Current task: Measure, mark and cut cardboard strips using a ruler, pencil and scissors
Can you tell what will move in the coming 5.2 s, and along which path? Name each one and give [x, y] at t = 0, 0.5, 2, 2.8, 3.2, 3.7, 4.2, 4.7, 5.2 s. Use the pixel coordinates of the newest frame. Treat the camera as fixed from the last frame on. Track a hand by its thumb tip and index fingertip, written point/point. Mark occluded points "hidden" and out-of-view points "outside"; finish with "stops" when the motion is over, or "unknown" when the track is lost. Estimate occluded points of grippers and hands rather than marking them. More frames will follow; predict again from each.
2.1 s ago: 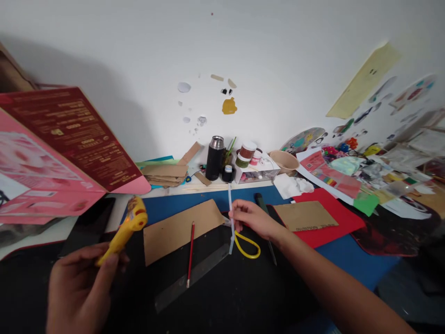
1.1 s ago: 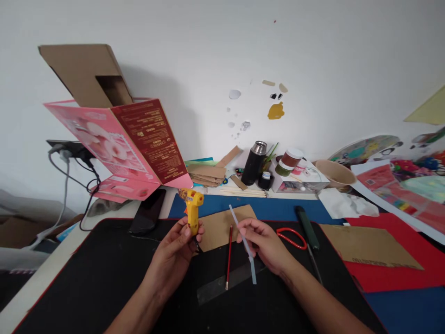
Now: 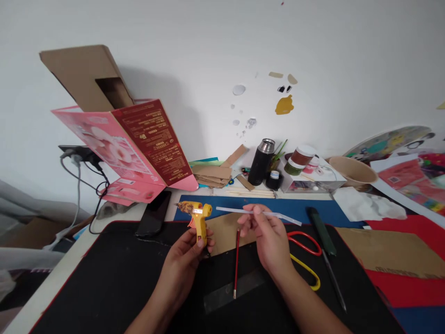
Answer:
yellow hot glue gun: [199, 217] [206, 219] [209, 226] [210, 224] [208, 225] [208, 229] [209, 234] stops
long translucent glue stick: [256, 212] [257, 218] [272, 236] [264, 236] [264, 235] [268, 245] [266, 242] [263, 239] [263, 236]
left hand: [207, 240]/[206, 231] [211, 241]/[212, 234] [211, 246]/[215, 234] [218, 245]/[216, 236] [216, 246]/[214, 248] [213, 245]/[216, 250] [213, 254]/[215, 258] [212, 250]/[215, 254] [219, 250]/[215, 256]
right hand: [255, 206]/[244, 210] [257, 209]/[246, 217] [236, 225]/[233, 232] [237, 225]/[228, 238] [240, 224]/[226, 236] [237, 229]/[226, 241] [238, 232]/[231, 248] [242, 223]/[232, 241] [241, 222]/[231, 238]

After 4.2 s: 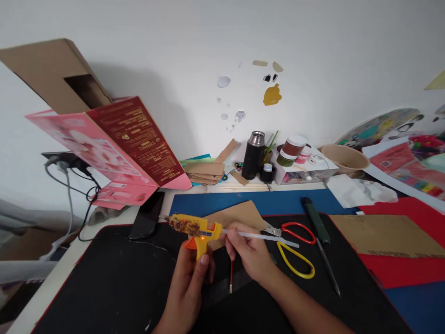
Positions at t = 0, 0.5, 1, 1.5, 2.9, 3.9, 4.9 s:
yellow hot glue gun: [201, 232] [196, 230] [199, 230] [198, 230] [179, 221] [187, 221] [180, 217]
long translucent glue stick: [257, 236] [254, 232] [254, 230] [251, 231] [225, 212] [234, 214] [217, 197]
scissors with red and yellow handles: [291, 243] [291, 243] [291, 243] [291, 243] [288, 247] [305, 236] [260, 267]
left hand: [204, 252]/[208, 255] [203, 247]/[207, 251] [209, 247]/[208, 253] [207, 247]/[204, 254] [189, 238]/[197, 234] [197, 239]/[203, 226] [198, 231]/[197, 219]
right hand: [228, 228]/[223, 244] [232, 219]/[224, 237] [231, 217]/[223, 234] [228, 218]/[222, 234] [296, 255]/[282, 232] [299, 239]/[301, 238] [249, 282]/[241, 242]

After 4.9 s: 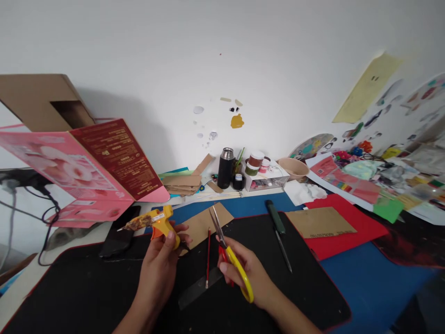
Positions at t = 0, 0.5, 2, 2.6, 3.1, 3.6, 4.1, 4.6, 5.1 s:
yellow hot glue gun: [160, 221] [164, 225] [172, 228] [171, 226] [169, 222] [171, 223] [174, 223] stops
long translucent glue stick: [193, 201] [200, 205] [205, 211] [204, 210] [199, 208] [203, 212] [205, 215] [207, 215] [208, 217]
scissors with red and yellow handles: [227, 251] [229, 232] [232, 233] [236, 231] [250, 231] [259, 235] stops
short glue stick piece: hidden hidden hidden [234, 205] [234, 205] [234, 205] [232, 202] [246, 196] hidden
left hand: [177, 230]/[176, 223] [182, 233]/[182, 228] [189, 236]/[187, 233] [186, 235]/[186, 231] [177, 233]/[182, 229] [180, 233]/[185, 231] [181, 232]/[186, 229] [183, 233]/[187, 230] [185, 234]/[188, 231]
right hand: [219, 264]/[214, 239] [215, 240]/[216, 221] [220, 236]/[218, 228] [225, 233]/[222, 227] [248, 236]/[243, 225] [256, 229]/[257, 234] [235, 207]/[239, 206] [246, 198]/[247, 203] [253, 196]/[250, 204]

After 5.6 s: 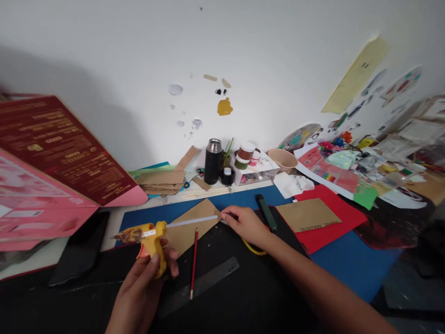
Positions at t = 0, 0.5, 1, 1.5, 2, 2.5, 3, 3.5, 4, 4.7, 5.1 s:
yellow hot glue gun: [150, 239] [153, 240] [156, 247] [161, 247] [165, 239] [9, 309] outside outside outside stops
long translucent glue stick: [192, 221] [200, 222] [206, 225] [209, 227] [212, 233] [114, 243] [35, 318] [48, 312] [34, 319] stops
left hand: [163, 251]/[170, 243] [163, 255]/[172, 243] [167, 265]/[178, 263] [174, 264]/[183, 274] [170, 256]/[180, 253] [40, 320]/[60, 323] outside outside [167, 266]/[158, 231] [177, 261]/[174, 225] [183, 261]/[178, 226]
right hand: [224, 216]/[220, 219] [195, 224]/[191, 222] [191, 224]/[191, 230] [194, 226]/[193, 232] [187, 232]/[185, 234] [205, 222]/[200, 226] [185, 245]/[189, 247] [176, 262]/[179, 264] [195, 233]/[191, 238] [203, 221]/[200, 228] [217, 212]/[216, 217]

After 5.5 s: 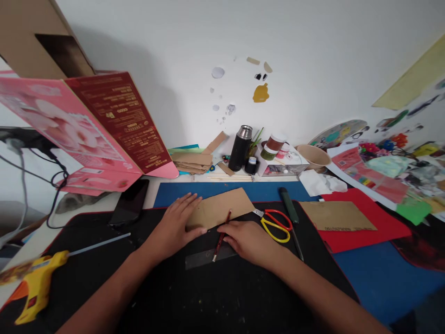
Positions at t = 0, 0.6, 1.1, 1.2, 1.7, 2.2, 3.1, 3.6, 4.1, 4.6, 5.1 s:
red pencil: [222, 236] [253, 206] [262, 201] [258, 206] [256, 203] [240, 199] [225, 202] stops
clear plastic ruler: [217, 254] [225, 252] [225, 237] [226, 234] [222, 237] [210, 237] [202, 244] stops
left hand: [202, 224]/[201, 198] [199, 271]/[201, 260] [202, 239]/[201, 242] [201, 231]/[201, 235] [197, 238]/[198, 242] [186, 228]/[183, 236] [193, 237]/[205, 229] [197, 236]/[202, 223] [191, 229]/[197, 218] [193, 230]/[200, 219] [197, 237]/[201, 225]
right hand: [226, 239]/[217, 233] [246, 203]/[248, 206] [255, 197]/[249, 199] [251, 201]/[245, 202] [250, 199]/[244, 201] [232, 195]/[227, 199] [218, 200]/[213, 204] stops

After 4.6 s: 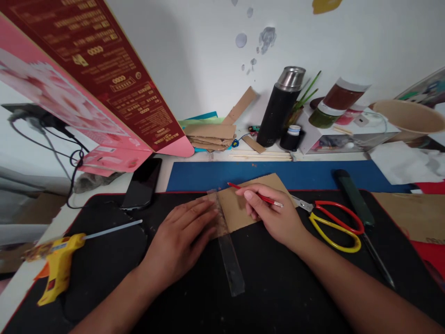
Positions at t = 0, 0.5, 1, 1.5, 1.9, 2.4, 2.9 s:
left hand: [211, 226]/[220, 213] [217, 235]/[222, 219] stops

